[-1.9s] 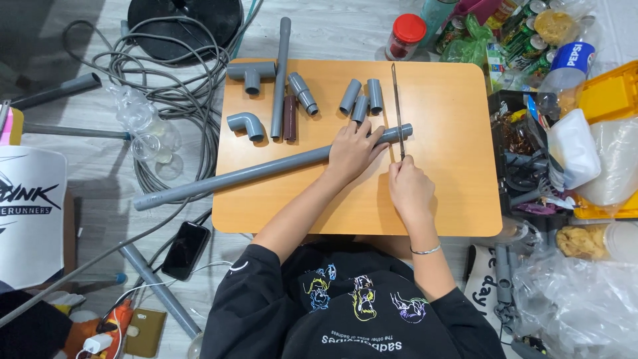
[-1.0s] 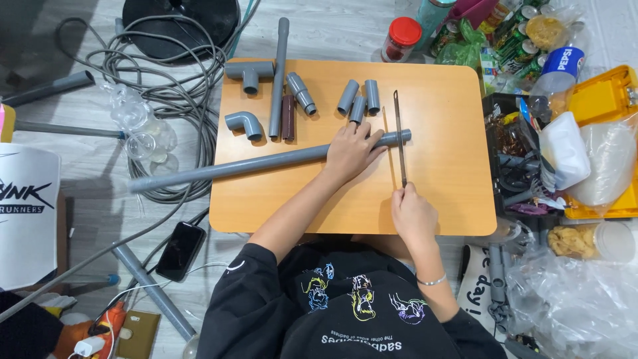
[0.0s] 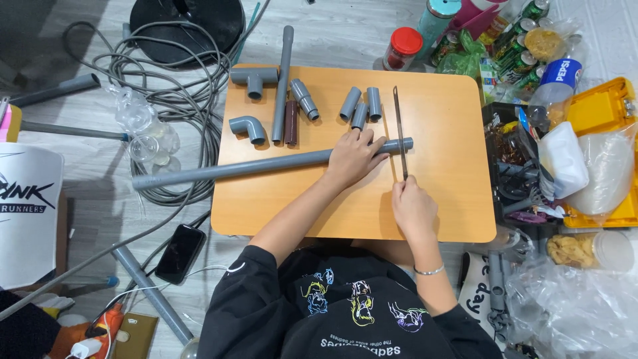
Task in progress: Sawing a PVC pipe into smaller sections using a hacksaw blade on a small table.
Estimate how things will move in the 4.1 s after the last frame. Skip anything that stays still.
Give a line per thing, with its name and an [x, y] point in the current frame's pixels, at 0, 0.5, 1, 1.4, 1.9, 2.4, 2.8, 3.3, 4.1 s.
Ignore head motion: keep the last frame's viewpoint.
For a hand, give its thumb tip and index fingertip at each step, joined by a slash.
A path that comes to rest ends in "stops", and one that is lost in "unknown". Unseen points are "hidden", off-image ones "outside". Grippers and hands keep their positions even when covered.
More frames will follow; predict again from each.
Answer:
hacksaw blade with black handle: [402, 145] [401, 140] [403, 161] [404, 146] [400, 139] [403, 163] [404, 148] [402, 152] [404, 153]
right hand: [402, 182]/[404, 192] [399, 181]/[402, 190] [402, 202]/[404, 211] [404, 185]/[406, 195] [397, 179]/[400, 189] [402, 204]/[404, 215] [403, 185]/[403, 197] [400, 192]/[402, 203] [404, 189]/[405, 201]

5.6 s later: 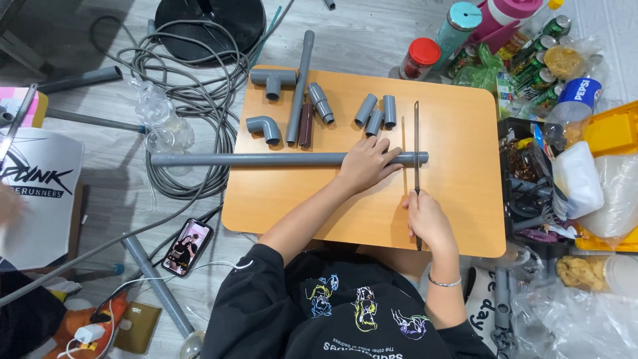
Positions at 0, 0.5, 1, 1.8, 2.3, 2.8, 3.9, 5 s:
hacksaw blade with black handle: [417, 166] [415, 162] [418, 172] [417, 182] [416, 181] [415, 177] [417, 181] [416, 185]
right hand: [411, 195]/[404, 210] [409, 189]/[402, 207] [411, 199]/[403, 216] [414, 210]/[406, 226] [415, 217]/[411, 227] [414, 212]/[412, 221] [413, 217]/[415, 229] [409, 221]/[415, 235]

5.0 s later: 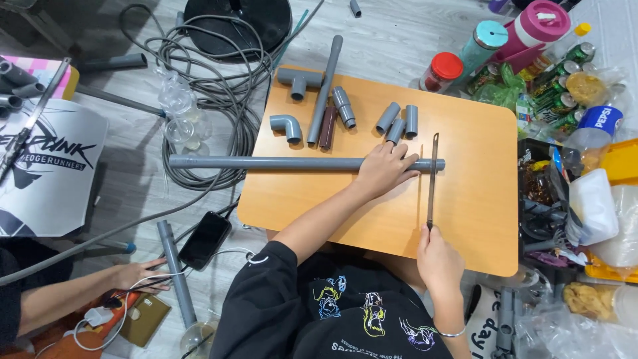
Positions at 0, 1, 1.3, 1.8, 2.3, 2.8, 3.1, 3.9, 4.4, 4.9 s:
hacksaw blade with black handle: [432, 191] [433, 189] [433, 179] [432, 157] [431, 184] [433, 159] [435, 160] [434, 151] [472, 165] [461, 153]
left hand: [418, 171]/[414, 155] [417, 168]/[414, 152] [416, 169]/[414, 154] [416, 169]/[413, 152] [414, 166]/[411, 151] [416, 175]/[411, 156] [417, 170]/[415, 153] [417, 171]/[414, 155] [415, 171]/[412, 155] [408, 162]/[410, 147]
right hand: [423, 226]/[426, 241] [426, 223]/[426, 241] [426, 212]/[429, 229] [423, 189]/[426, 206] [425, 218]/[427, 237] [427, 189]/[427, 207] [425, 194]/[427, 212] [424, 183]/[425, 201] [443, 199]/[439, 189] [435, 195]/[440, 177]

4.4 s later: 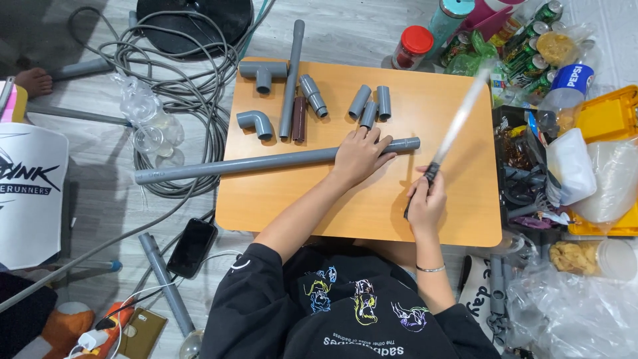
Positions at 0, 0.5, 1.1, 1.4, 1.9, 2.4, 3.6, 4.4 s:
hacksaw blade with black handle: [447, 142] [435, 131] [416, 131] [411, 128] [408, 129] [411, 128] [403, 124] [404, 121]
right hand: [422, 179]/[417, 170] [414, 176]/[417, 157] [401, 177]/[410, 166] [399, 178]/[408, 167] [399, 180]/[406, 167] [402, 178]/[409, 167] [404, 172]/[407, 160] [404, 171]/[406, 165]

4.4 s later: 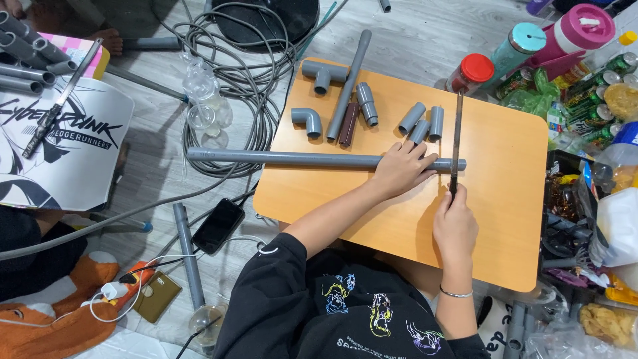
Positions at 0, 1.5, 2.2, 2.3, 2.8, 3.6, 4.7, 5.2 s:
right hand: [448, 195]/[449, 189] [449, 186]/[459, 181] [445, 188]/[457, 181] [446, 188]/[457, 181] [446, 187]/[458, 181] [446, 186]/[458, 180] [449, 184]/[450, 197] [447, 191]/[446, 205]

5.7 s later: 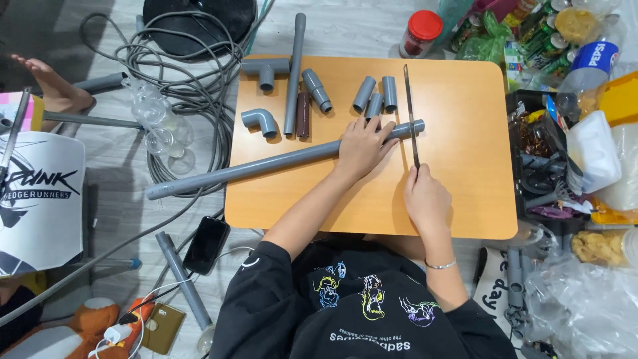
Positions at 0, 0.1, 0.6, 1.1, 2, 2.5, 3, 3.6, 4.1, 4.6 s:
hacksaw blade with black handle: [412, 124] [413, 132] [410, 109] [413, 141] [415, 111] [415, 120] [413, 141] [410, 108] [412, 146] [411, 120]
right hand: [411, 168]/[416, 182] [411, 174]/[417, 188] [410, 152]/[415, 165] [411, 182]/[418, 195] [412, 155]/[416, 169] [410, 163]/[417, 175] [408, 181]/[415, 191] [408, 150]/[414, 162] [402, 190]/[413, 201] [409, 157]/[414, 171]

